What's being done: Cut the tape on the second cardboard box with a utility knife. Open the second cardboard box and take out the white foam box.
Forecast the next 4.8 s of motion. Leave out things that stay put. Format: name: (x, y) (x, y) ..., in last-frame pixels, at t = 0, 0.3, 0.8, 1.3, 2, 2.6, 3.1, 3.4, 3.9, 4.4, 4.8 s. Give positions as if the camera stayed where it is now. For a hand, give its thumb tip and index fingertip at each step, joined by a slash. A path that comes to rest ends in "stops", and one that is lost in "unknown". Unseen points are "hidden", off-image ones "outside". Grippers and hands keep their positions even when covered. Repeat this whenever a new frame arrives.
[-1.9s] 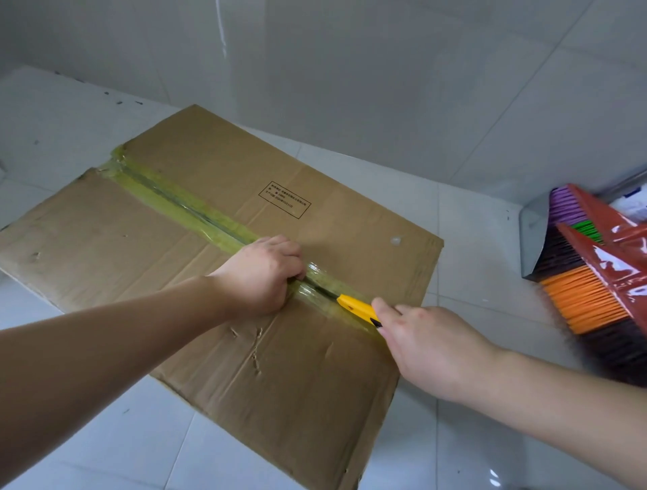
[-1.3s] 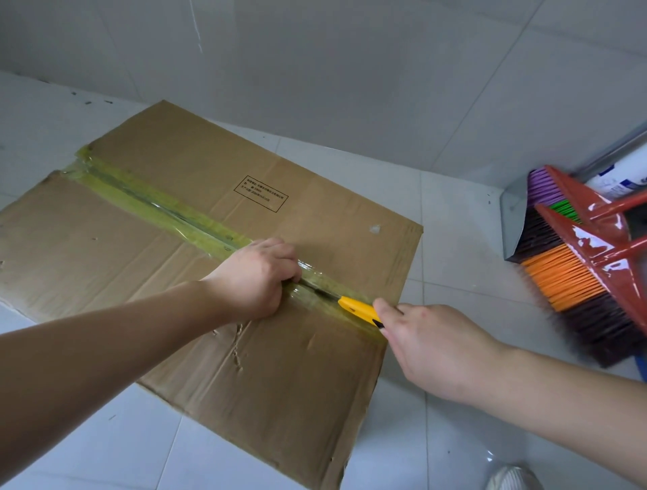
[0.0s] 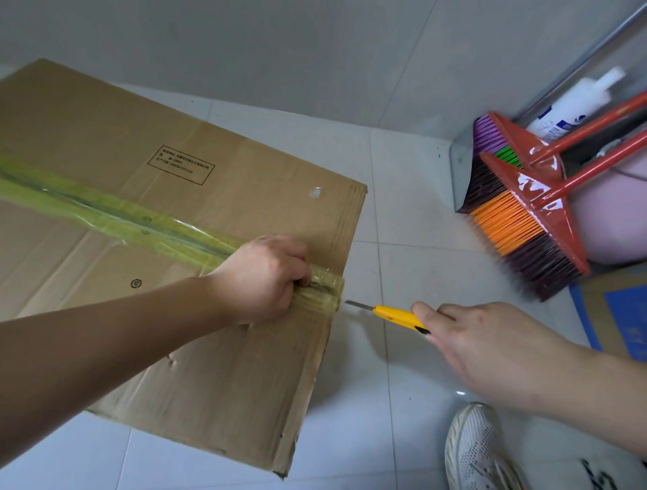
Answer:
yellow utility knife: (400, 317) (412, 248) (254, 111) (355, 113) (353, 115) (345, 136) (350, 144) (350, 144) (350, 144) (350, 144) hidden
brown cardboard box with yellow tape: (167, 248) (180, 253) (180, 253) (180, 253) (180, 253) (180, 253) (180, 253) (191, 255) (189, 255) (187, 253) (199, 247)
left hand: (282, 279)/(299, 290) (261, 202)/(289, 216) (140, 59)/(196, 54) (311, 82)/(329, 66) (341, 104)/(330, 95) (325, 120)/(320, 112) (133, 188)/(166, 188) (134, 241)/(171, 226) (145, 238)/(173, 218) (141, 205)/(158, 210) (141, 221)/(153, 229)
right hand: (449, 356)/(430, 322) (420, 264)/(441, 269) (282, 118)/(296, 115) (380, 133)/(334, 102) (358, 126)/(355, 124) (347, 148)/(353, 144) (189, 154)/(177, 140) (190, 238)/(169, 208) (184, 241)/(165, 205) (207, 228)/(167, 196) (250, 54)/outside

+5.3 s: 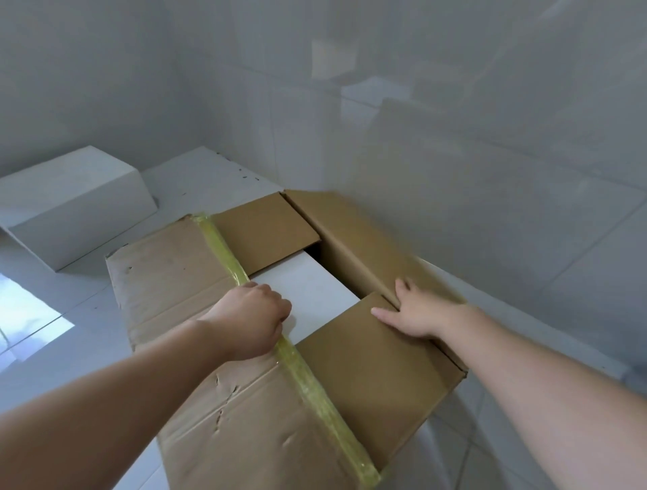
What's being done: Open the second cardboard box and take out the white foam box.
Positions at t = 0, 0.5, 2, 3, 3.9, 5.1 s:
brown cardboard box with yellow tape: (293, 343) (286, 352) (259, 439) (256, 402) (243, 362) (260, 367)
white foam box with red labels: (308, 291) (308, 291) (308, 291) (308, 291) (308, 291) (248, 313)
left hand: (277, 315)/(275, 324) (259, 282)/(259, 290) (325, 401)/(318, 402) (237, 331)/(230, 296) (178, 253)/(158, 234) (256, 322)/(204, 299)
right hand: (373, 308)/(399, 280) (301, 275)/(313, 238) (359, 403)/(418, 413) (276, 339)/(297, 321) (266, 297)/(281, 268) (287, 299)/(306, 259)

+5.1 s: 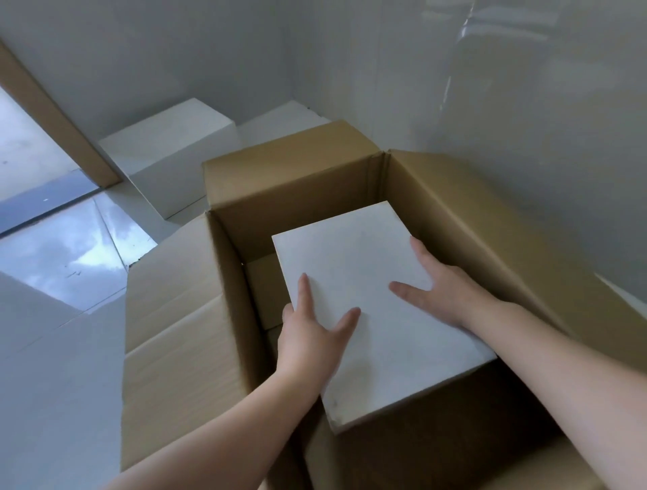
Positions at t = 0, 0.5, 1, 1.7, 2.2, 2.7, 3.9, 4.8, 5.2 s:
white foam box with red labels: (376, 308) (376, 258) hidden hidden outside outside (158, 92) (176, 102) (215, 76)
plain white foam box: (170, 152) (170, 152) (170, 152) (170, 152) (170, 152) (170, 152) (170, 152) (130, 160) (177, 135)
left hand: (356, 304)/(299, 268) (343, 249)/(276, 198) unknown
right hand: (392, 282)/(415, 235) (395, 233)/(433, 170) unknown

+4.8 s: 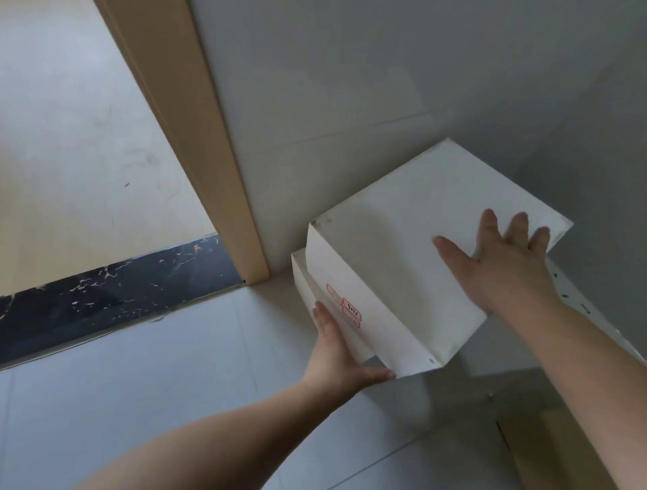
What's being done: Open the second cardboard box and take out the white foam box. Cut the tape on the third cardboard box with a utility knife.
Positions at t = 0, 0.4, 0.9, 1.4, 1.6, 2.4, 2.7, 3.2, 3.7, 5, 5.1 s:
brown cardboard box with yellow tape: (551, 450) (551, 450) (551, 450) (551, 450) (551, 450) (551, 450) (551, 450) (551, 450) (551, 450) outside outside
white foam box with red labels: (425, 258) (485, 227) (522, 202) (532, 186) (529, 186) (528, 185) (530, 180) (533, 174) stops
plain white foam box: (315, 298) (379, 264) (416, 238) (439, 231) (435, 230) (485, 246) stops
left hand: (402, 369)/(313, 294) (466, 325)/(385, 264) (492, 292)/(430, 234) (505, 278)/(459, 224) (509, 276)/(456, 223) (502, 273)/(461, 222) (506, 273)/(460, 212) (522, 301)/(483, 242) unknown
right hand: (441, 237)/(492, 208) (493, 236)/(543, 215) (502, 228)/(565, 194) (520, 208)/(577, 175) (517, 220)/(576, 179) (531, 230)/(580, 178) (534, 224)/(570, 179) outside unknown

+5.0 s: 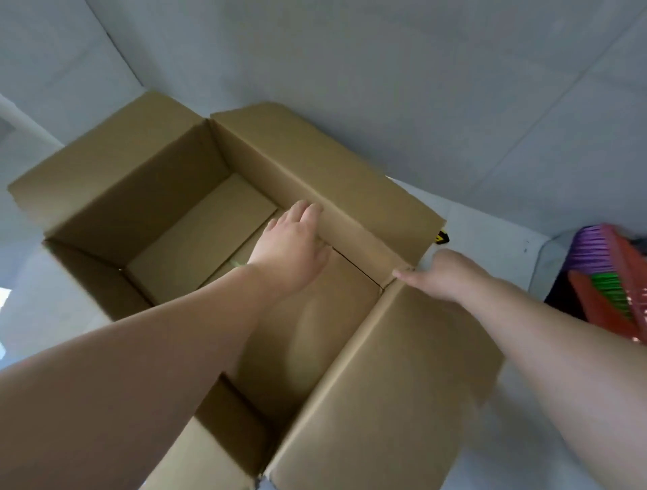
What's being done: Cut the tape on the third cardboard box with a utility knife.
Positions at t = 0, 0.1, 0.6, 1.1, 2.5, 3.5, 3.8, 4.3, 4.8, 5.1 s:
yellow utility knife: (442, 238) (442, 238) (442, 238) (442, 238) (442, 238) (442, 238) (442, 238) (419, 219) (418, 224) (418, 214)
brown cardboard box with yellow tape: (268, 298) (265, 293) (264, 269) (271, 239) (224, 256) (211, 281) stops
left hand: (329, 241)/(319, 202) (335, 238)/(330, 194) (375, 203)/(375, 149) (407, 157)/(419, 94) (147, 233)/(136, 193) (256, 257)/(252, 217) (344, 239)/(333, 203) (357, 223)/(343, 184) stops
right hand: (393, 270)/(429, 274) (385, 272)/(419, 271) (395, 264)/(405, 276) (365, 262)/(386, 291) (240, 276)/(252, 236) (270, 298)/(292, 265) (366, 246)/(373, 230) (432, 242)/(431, 229) (429, 242)/(432, 234) (418, 241)/(415, 234)

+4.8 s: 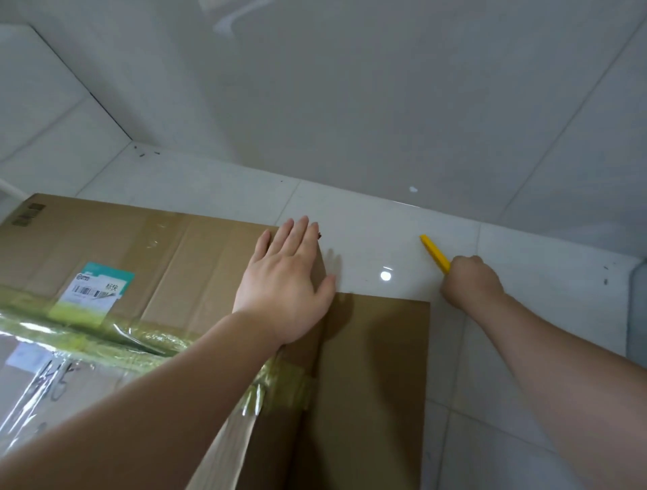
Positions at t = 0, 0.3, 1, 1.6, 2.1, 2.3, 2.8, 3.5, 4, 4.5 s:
yellow utility knife: (438, 256) (431, 242) (258, 266) (140, 312) (370, 319) (387, 329) (350, 326) (340, 343) (333, 380) (333, 440)
brown cardboard box with yellow tape: (172, 354) (172, 354) (172, 354) (172, 354) (138, 370) (131, 373) (122, 375) (86, 402) (53, 425) (53, 425)
left hand: (332, 264)/(313, 211) (333, 264)/(310, 210) (94, 329)/(109, 290) outside (245, 374)/(240, 302) (292, 426)/(279, 323) (265, 425)/(268, 341) (227, 420)/(238, 334) (224, 417)/(241, 329) (226, 410)/(243, 334)
right hand: (458, 279)/(460, 268) (438, 280)/(432, 270) (273, 283)/(272, 318) (143, 325)/(149, 346) (376, 319)/(371, 313) (393, 325)/(383, 320) (359, 324)/(346, 318) (346, 346)/(340, 322) (338, 379)/(327, 348) (342, 432)/(326, 416)

